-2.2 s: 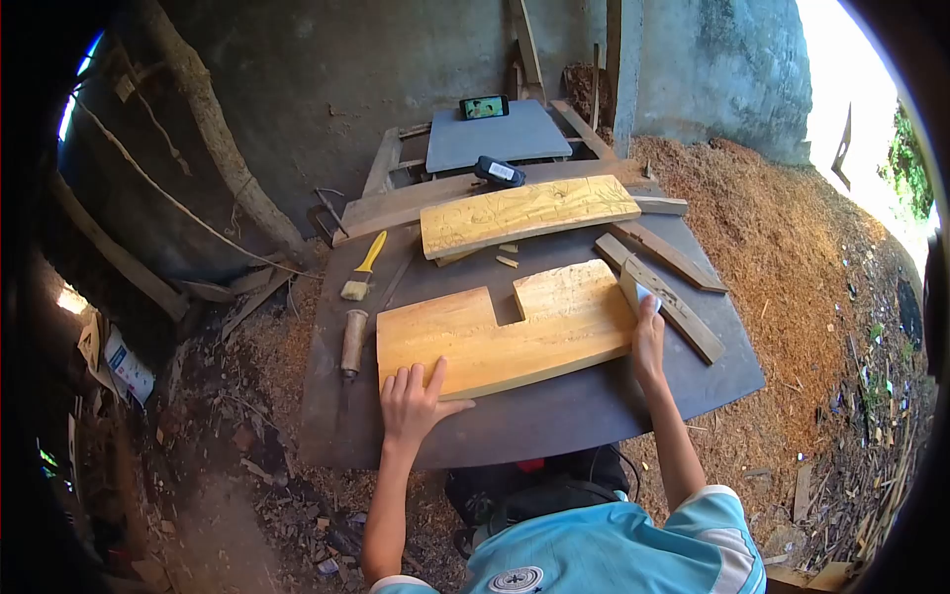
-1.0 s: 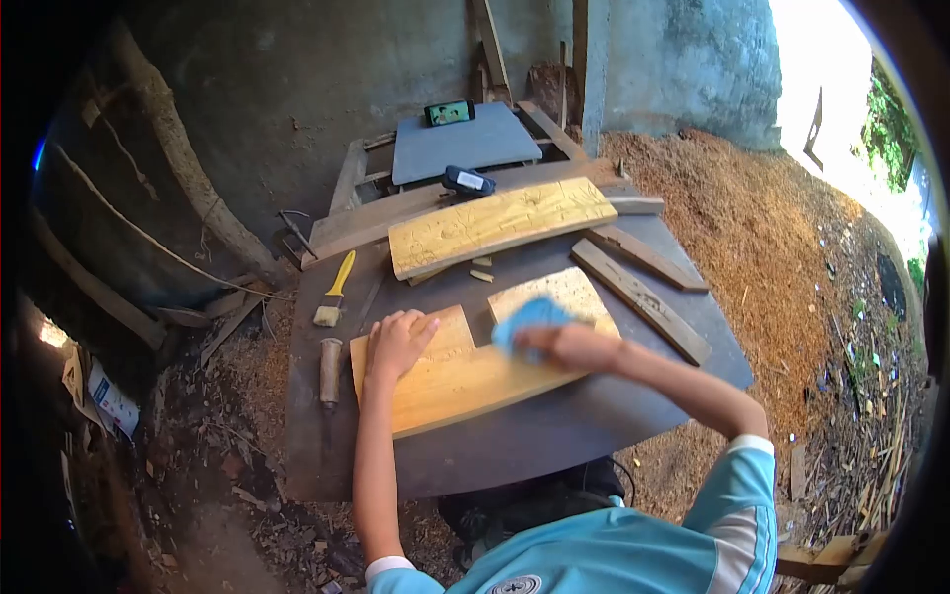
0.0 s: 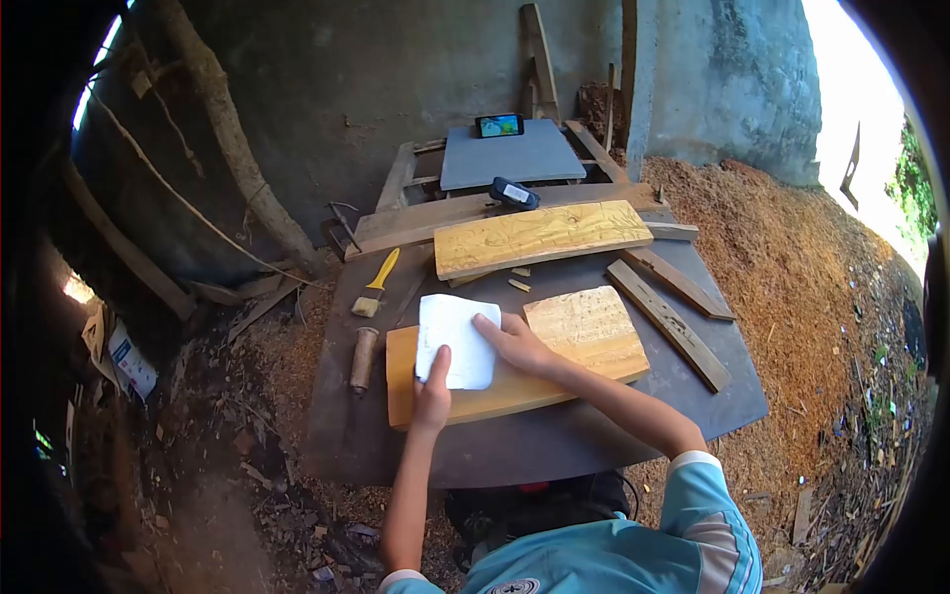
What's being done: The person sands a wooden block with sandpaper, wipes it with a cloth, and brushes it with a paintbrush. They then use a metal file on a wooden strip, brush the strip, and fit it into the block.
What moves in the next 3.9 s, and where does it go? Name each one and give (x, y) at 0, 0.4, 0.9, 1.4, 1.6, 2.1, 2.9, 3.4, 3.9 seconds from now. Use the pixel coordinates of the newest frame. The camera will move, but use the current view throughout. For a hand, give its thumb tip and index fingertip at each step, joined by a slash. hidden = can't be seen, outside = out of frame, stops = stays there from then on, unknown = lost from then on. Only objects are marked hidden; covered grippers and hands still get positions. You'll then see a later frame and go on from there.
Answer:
notched wooden board: (517, 371) (513, 369) (512, 369) (510, 363) (512, 355) (513, 359) (493, 375) (488, 381) (485, 365)
blue and white sandpaper sheet: (457, 342) (399, 363) (444, 345) (445, 368) (402, 358) (432, 345) (485, 322) (521, 294) (585, 301)
left hand: (444, 349)/(445, 331) (438, 365)/(424, 334) (451, 367)/(441, 334) (467, 392)/(464, 360) (439, 364)/(426, 336) unknown
right hand: (477, 318)/(466, 321) (523, 286)/(533, 291) (530, 285)/(541, 296) (528, 292)/(539, 295) (529, 289)/(537, 292) (529, 286)/(544, 291) (498, 301)/(487, 288) (527, 263)/(514, 264) (585, 323)/(569, 295)

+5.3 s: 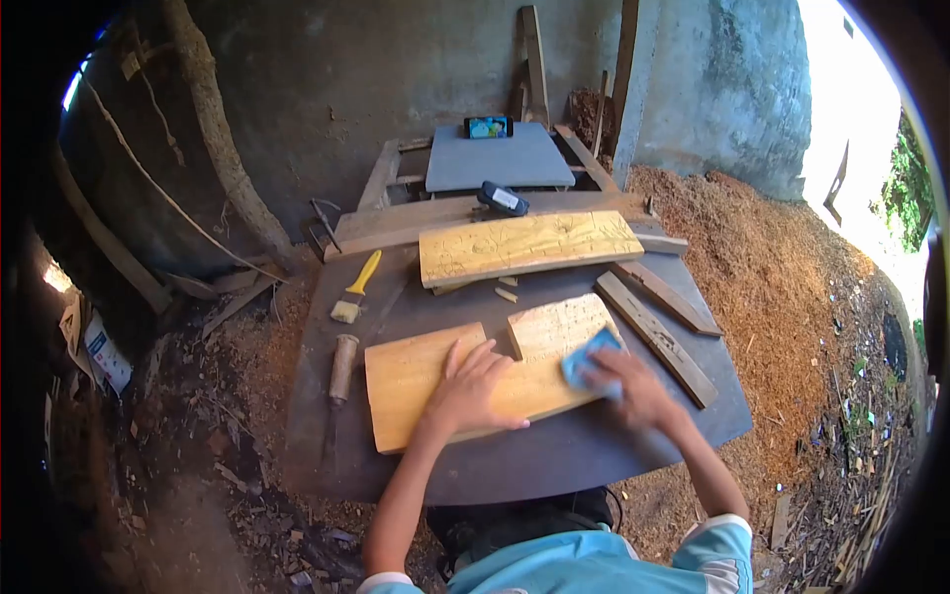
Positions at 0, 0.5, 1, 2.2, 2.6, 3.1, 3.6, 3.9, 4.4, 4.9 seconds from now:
notched wooden board: (497, 377) (493, 349) (472, 367) (475, 363) (472, 363) (479, 360) stops
blue and white sandpaper sheet: (592, 362) (548, 314) (530, 333) (568, 331) (570, 356) (556, 363) (609, 330) (549, 355) (572, 317) (569, 310)
left hand: (523, 422)/(505, 357) (521, 387)/(501, 327) (522, 384)/(497, 337) (517, 379)/(499, 341) (519, 378)/(499, 341) (513, 371)/(497, 338) (512, 360)/(493, 340) (476, 327)/(449, 307) (463, 326)/(433, 317) (463, 323)/(434, 313)
right hand: (619, 398)/(584, 370) (545, 347)/(533, 319) (543, 356)/(517, 340) (606, 362)/(559, 340) (593, 389)/(564, 363) (546, 404)/(521, 371) (595, 350)/(590, 320) (539, 387)/(527, 354) (570, 340)/(562, 318) (582, 344)/(568, 320)

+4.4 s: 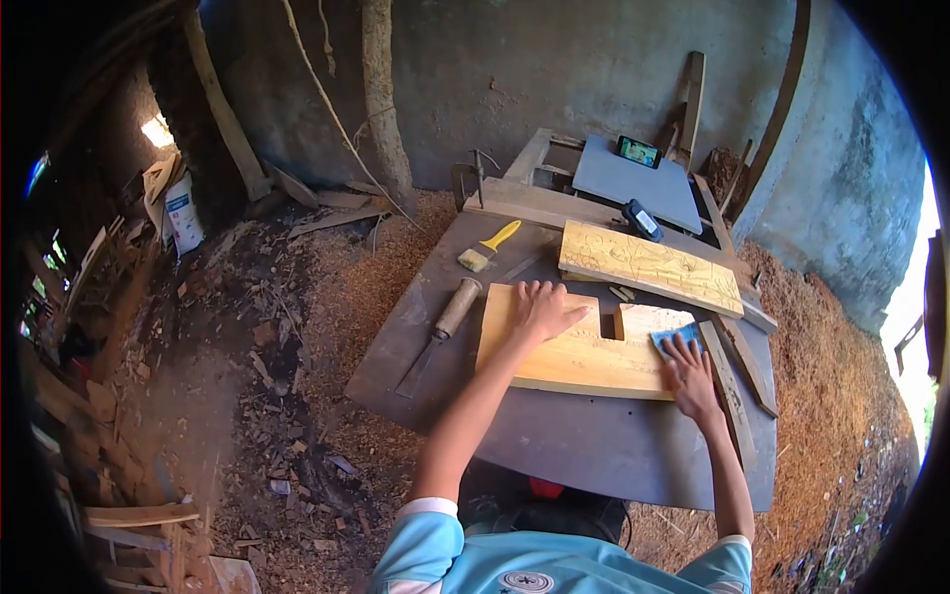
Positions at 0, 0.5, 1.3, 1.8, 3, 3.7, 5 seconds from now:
blue and white sandpaper sheet: (677, 343) (672, 338) (663, 330) (655, 340) (622, 350) (605, 324) (532, 343)
left hand: (583, 314)/(557, 296) (585, 311)/(559, 293) (583, 311)/(558, 292) (583, 312)/(558, 291) (646, 382)/(648, 348) (621, 351)/(619, 317) (566, 318)/(548, 303)
right hand: (669, 361)/(667, 341) (672, 372)/(667, 347) (677, 366)/(655, 343) (664, 370)/(647, 349) (662, 337)/(662, 318) (678, 321)/(683, 307) (673, 331)/(683, 312)

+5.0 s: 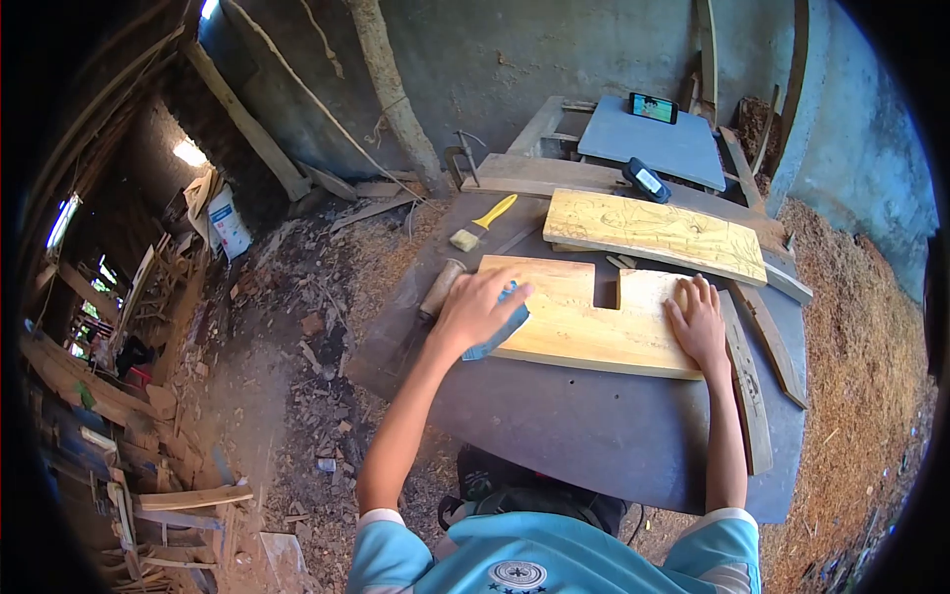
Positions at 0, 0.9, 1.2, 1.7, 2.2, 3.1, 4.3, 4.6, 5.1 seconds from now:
blue and white sandpaper sheet: (496, 322) (482, 314) (484, 313) (484, 316) (493, 306) (510, 302) (544, 285) (519, 294) (569, 311)
left hand: (527, 295)/(516, 279) (539, 298)/(532, 297) (538, 299)/(530, 299) (525, 343)/(502, 299) (536, 332)/(512, 287) (549, 331)/(552, 301) (564, 320)/(577, 291) (536, 322)/(537, 291) (581, 328)/(584, 322)

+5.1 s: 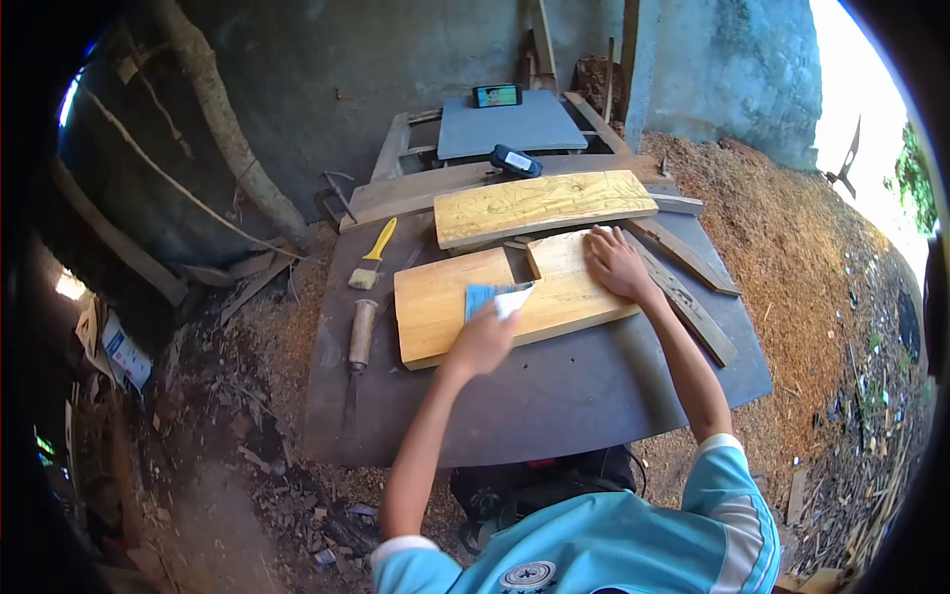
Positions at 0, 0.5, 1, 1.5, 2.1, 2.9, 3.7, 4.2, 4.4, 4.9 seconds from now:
blue and white sandpaper sheet: (496, 303) (578, 239) (572, 264) (579, 298) (600, 258) (568, 277) (527, 299) (478, 282) (456, 375) (576, 201)
left hand: (515, 313)/(512, 308) (505, 276)/(494, 253) (510, 278)/(507, 260) (509, 277)/(503, 260) (509, 289)/(503, 267) (509, 285)/(501, 263) (424, 279)/(428, 270) (397, 276)/(407, 270) (393, 274)/(405, 269) (420, 283)/(414, 273)
right hand: (590, 257)/(592, 236) (589, 254)/(573, 222) (571, 301)/(554, 272) (596, 316)/(572, 291) (593, 302)/(575, 271) (577, 303)/(559, 273) (546, 328)/(519, 291) (490, 333)/(458, 309) (476, 396)/(438, 386) (582, 186)/(599, 180)

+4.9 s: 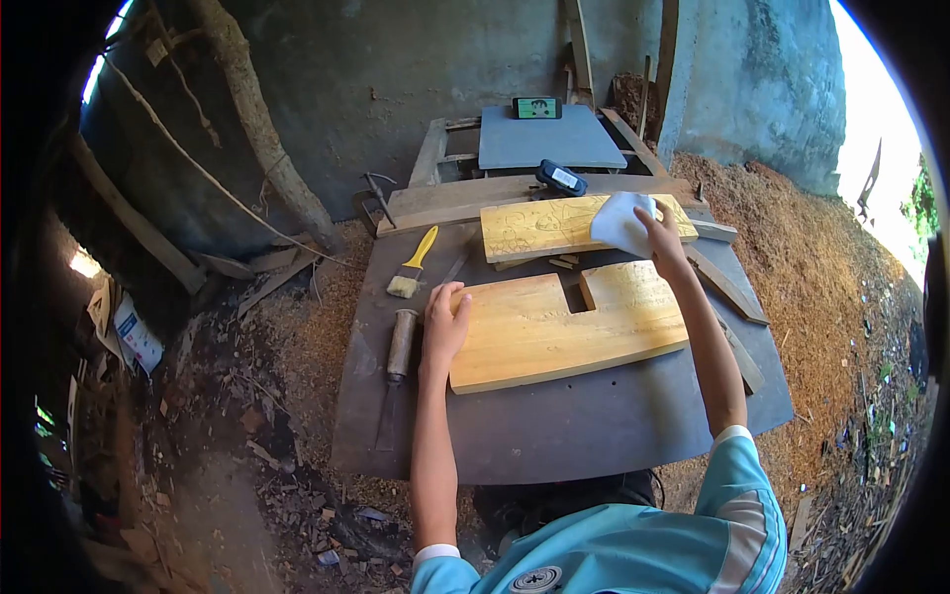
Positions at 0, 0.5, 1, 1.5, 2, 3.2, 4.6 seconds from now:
yellow-handled paintbrush: (413, 264) (412, 261) (548, 290) (548, 292) (571, 258) (470, 293) (642, 271)
left hand: (467, 297)/(460, 286) (409, 278)/(398, 256) (502, 302)/(502, 287) (458, 302)/(450, 282) (458, 305)/(452, 287) (431, 289)/(444, 286) (538, 307)/(515, 274)
right hand: (633, 210)/(647, 204) (658, 288)/(667, 259) (516, 308)/(501, 279) (546, 308)/(543, 297) (563, 296)/(558, 288) (471, 318)/(462, 308) (640, 264)/(640, 255)

